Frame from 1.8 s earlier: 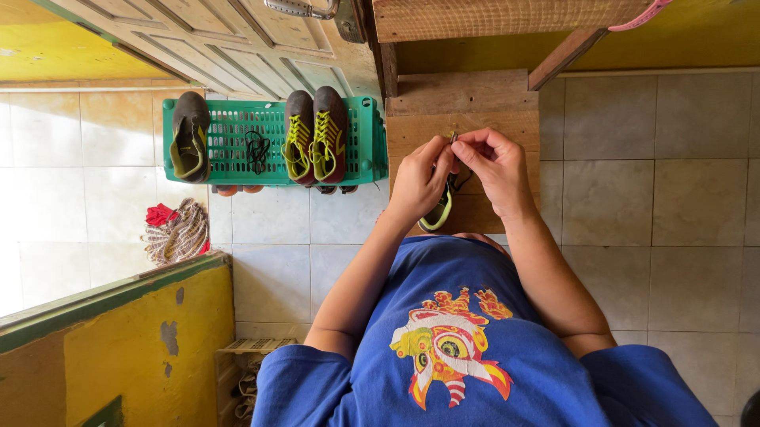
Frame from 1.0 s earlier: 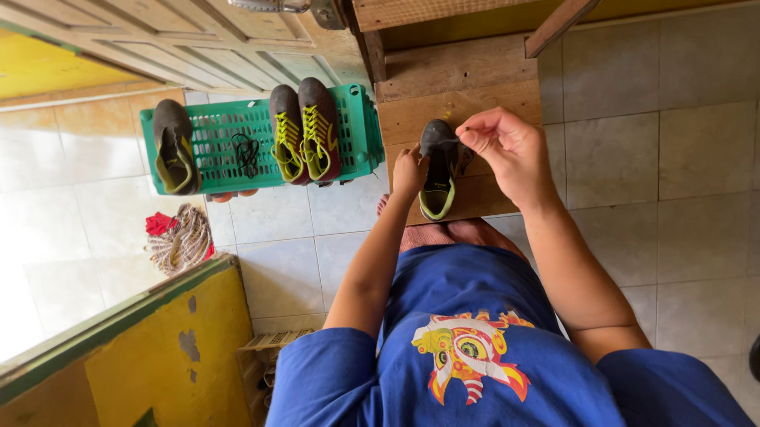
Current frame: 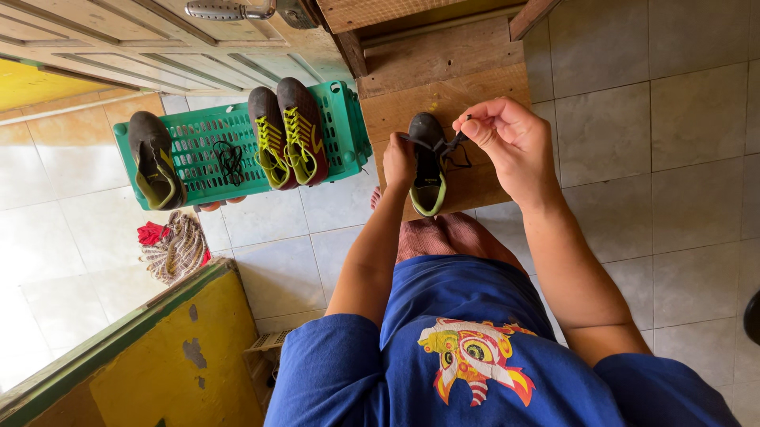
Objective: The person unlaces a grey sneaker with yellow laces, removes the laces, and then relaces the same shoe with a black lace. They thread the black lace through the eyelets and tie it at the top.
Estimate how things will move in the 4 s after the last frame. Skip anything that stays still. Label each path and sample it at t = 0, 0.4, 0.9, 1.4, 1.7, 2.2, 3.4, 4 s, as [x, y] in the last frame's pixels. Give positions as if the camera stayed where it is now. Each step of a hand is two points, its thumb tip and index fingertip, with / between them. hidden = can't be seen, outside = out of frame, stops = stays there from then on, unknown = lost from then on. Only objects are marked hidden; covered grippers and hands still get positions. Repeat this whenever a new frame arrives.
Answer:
black shoelace: [451, 146] [453, 139] [451, 123] [459, 110] [481, 120] [500, 138] [455, 150] [458, 162]
left hand: [409, 141]/[406, 141] [409, 137]/[406, 139] [411, 142]/[409, 141] [418, 135]/[414, 139] [431, 113]/[444, 98] [512, 100]/[507, 92] [513, 122]/[511, 109] [530, 119]/[524, 109]
right hand: [468, 124]/[466, 118] [480, 116]/[478, 109] [475, 96]/[483, 96] [498, 88]/[500, 87] [513, 77]/[516, 72] [529, 85]/[534, 76] [443, 145]/[447, 144] [445, 148]/[448, 137]

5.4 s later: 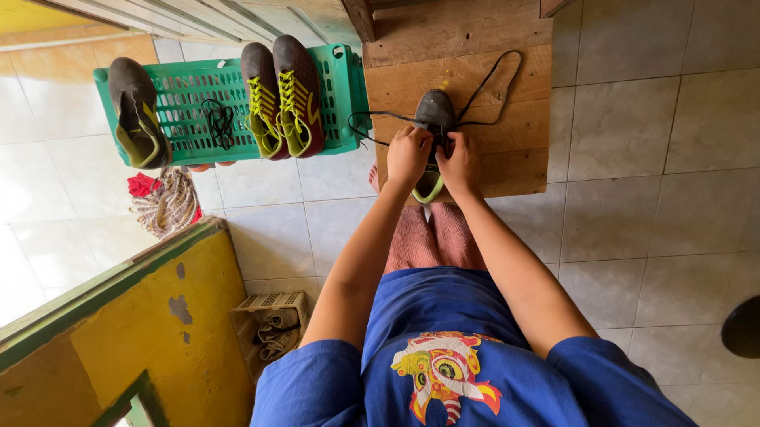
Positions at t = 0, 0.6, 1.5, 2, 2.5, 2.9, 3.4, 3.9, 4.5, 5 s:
left hand: [430, 138]/[428, 138] [437, 137]/[435, 137] [434, 143]/[420, 128] [417, 154]/[412, 147] [416, 156]/[410, 144] [416, 158]/[410, 140] [415, 158]/[410, 138] stops
right hand: [439, 148]/[451, 137] [450, 146]/[449, 137] [458, 134]/[458, 133] [458, 137]/[462, 136] [470, 135]/[473, 135] [453, 136]/[457, 137] [454, 137]/[458, 138] [454, 141]/[459, 140] [463, 142]/[468, 139] [459, 144]/[466, 143]

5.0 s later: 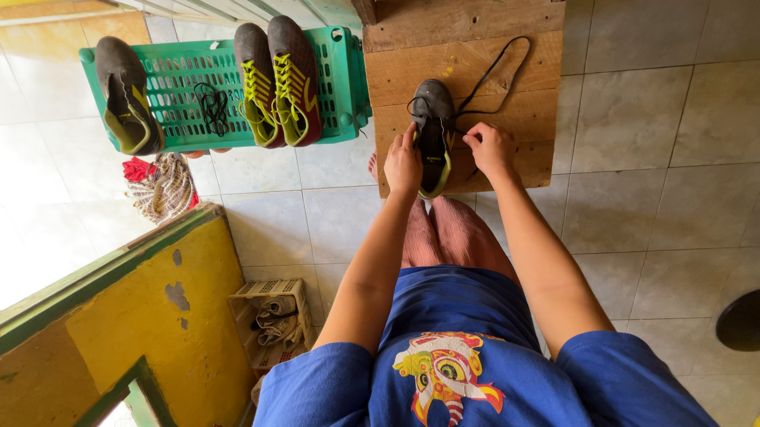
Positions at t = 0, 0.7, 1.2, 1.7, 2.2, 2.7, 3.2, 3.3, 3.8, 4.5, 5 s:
black shoelace: [462, 111] [465, 111] [465, 112] [467, 113] [470, 115] [468, 116] [479, 114] [480, 114] [479, 117] [480, 124] [479, 126]
left hand: [415, 149]/[413, 123] [416, 150]/[414, 124] [416, 151]/[414, 125] [416, 151]/[414, 124] [421, 151]/[413, 126] [426, 142]/[412, 130] [422, 129]/[420, 123] stops
right hand: [462, 136]/[470, 135] [455, 134]/[462, 130] [453, 134]/[459, 129] [458, 131]/[461, 129] [476, 110]/[476, 111] [469, 109]/[470, 106] [434, 133]/[438, 130] [433, 132]/[437, 130] stops

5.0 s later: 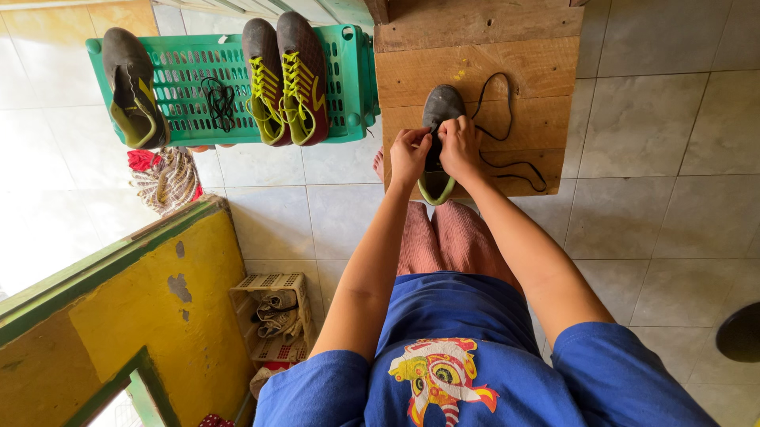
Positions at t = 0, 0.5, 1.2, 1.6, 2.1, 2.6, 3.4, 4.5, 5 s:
black shoelace: [487, 134] [482, 130] [472, 129] [473, 129] [472, 131] [470, 131] [466, 132] [460, 134] [460, 134]
left hand: [429, 135]/[426, 130] [421, 116]/[417, 120] [412, 131]/[409, 129] [412, 138]/[405, 138] [410, 144]/[402, 140] [413, 144]/[401, 137] [425, 135]/[420, 129] [419, 135]/[415, 132] [418, 135]/[414, 133]
right hand: [439, 135]/[442, 131] [445, 144]/[456, 137] [448, 149]/[459, 143] stops

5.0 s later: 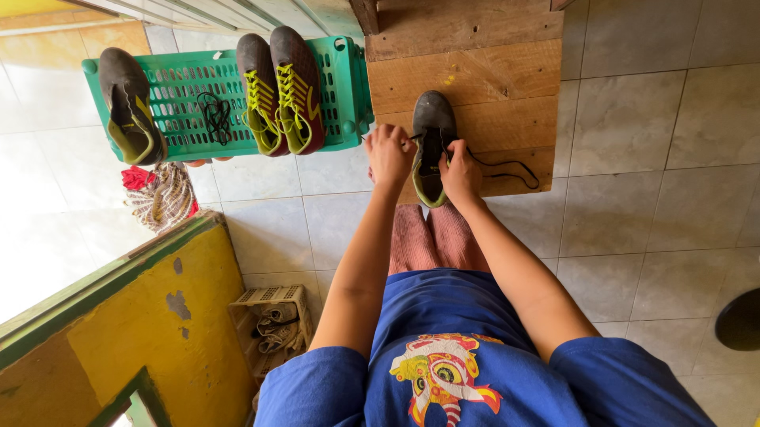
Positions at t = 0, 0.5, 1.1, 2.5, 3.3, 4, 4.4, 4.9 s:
grey sneaker with lime-green lining: [432, 148] [431, 148] [431, 149] [432, 152] [439, 165] [439, 165] [443, 163] [446, 153]
black shoelace: [450, 139] [447, 140] [443, 138] [442, 136] [454, 146] [462, 164] [455, 151] [458, 146]
left hand: [410, 142]/[406, 140] [416, 138]/[413, 135] [412, 139]/[407, 139] [402, 144]/[402, 139] [382, 138]/[380, 140] [445, 171]/[436, 172] [443, 157]/[440, 153] [444, 151]/[442, 155]
right hand: [442, 153]/[452, 147] [444, 145]/[455, 136] [441, 144]/[449, 136] [443, 140]/[451, 134] [512, 154]/[501, 149] [487, 158]/[480, 150] [459, 152]/[467, 147] [461, 153]/[460, 146]

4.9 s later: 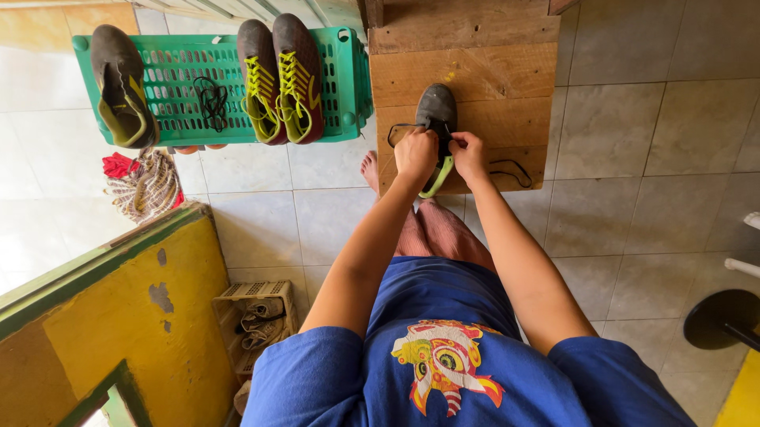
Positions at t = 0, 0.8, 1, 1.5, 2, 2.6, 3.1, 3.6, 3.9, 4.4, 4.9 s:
black shoelace: [448, 134] [446, 133] [446, 134] [448, 138] [452, 137] [452, 140] [453, 143] [454, 143] [494, 167] [503, 171] [503, 172]
left hand: [435, 137]/[433, 141] [438, 137]/[436, 139] [440, 137]/[437, 140] [424, 163]/[404, 163] [413, 161]/[406, 141] [411, 164]/[412, 140] [411, 163]/[412, 144] [411, 164]/[412, 142] [410, 162]/[412, 143] [415, 152]/[408, 137] [412, 153]/[406, 137]
right hand: [451, 142]/[450, 136] [452, 138]/[447, 137] [450, 139]/[447, 139] [451, 143]/[455, 136] [470, 144]/[475, 137] [463, 148]/[468, 143] [462, 157]/[467, 153] [460, 154]/[464, 151] [452, 147]/[456, 146] [450, 147]/[454, 146] [446, 145]/[451, 143]

